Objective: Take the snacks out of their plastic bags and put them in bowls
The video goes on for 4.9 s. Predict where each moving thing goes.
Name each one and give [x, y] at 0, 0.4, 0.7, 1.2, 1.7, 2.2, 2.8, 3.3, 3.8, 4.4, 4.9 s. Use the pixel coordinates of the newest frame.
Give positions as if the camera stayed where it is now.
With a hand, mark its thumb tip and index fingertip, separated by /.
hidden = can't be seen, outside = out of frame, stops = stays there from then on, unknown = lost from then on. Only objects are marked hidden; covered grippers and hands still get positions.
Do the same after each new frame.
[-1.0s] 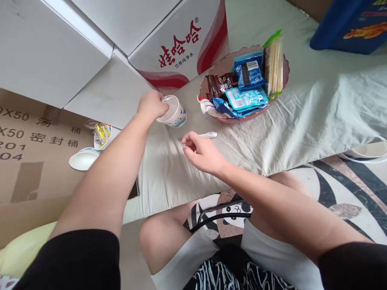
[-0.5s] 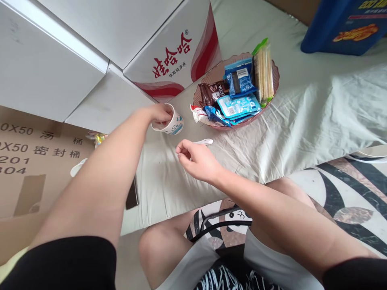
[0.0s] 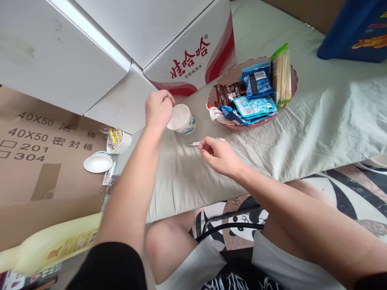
brown snack packet in clear plastic wrap: [112, 184] [112, 184] [112, 184] [112, 184] [113, 181] [178, 166] [176, 157] [162, 162] [165, 168] [175, 167] [176, 173]
white utility knife: [203, 143] [203, 143] [203, 143] [203, 143] [203, 143] [203, 143] [203, 143] [203, 144] [187, 154] [189, 159] [195, 156]
left hand: [168, 103]/[173, 108] [180, 175]/[170, 184] [170, 171]/[169, 181] [163, 187]/[172, 175] [171, 185]/[178, 180] [189, 187]/[199, 180] [170, 152]/[173, 149] [157, 166]/[168, 154] [166, 171]/[170, 160] [174, 167]/[181, 162] [173, 171]/[184, 167]
right hand: [202, 152]/[200, 153] [204, 167]/[200, 167] [197, 169]/[193, 171] [123, 177]/[119, 179] [124, 185]/[115, 181] [180, 170]/[185, 155] [202, 161]/[190, 152] [205, 149]/[203, 146] [190, 160]/[194, 151] [181, 157]/[193, 150] [186, 148]/[198, 149]

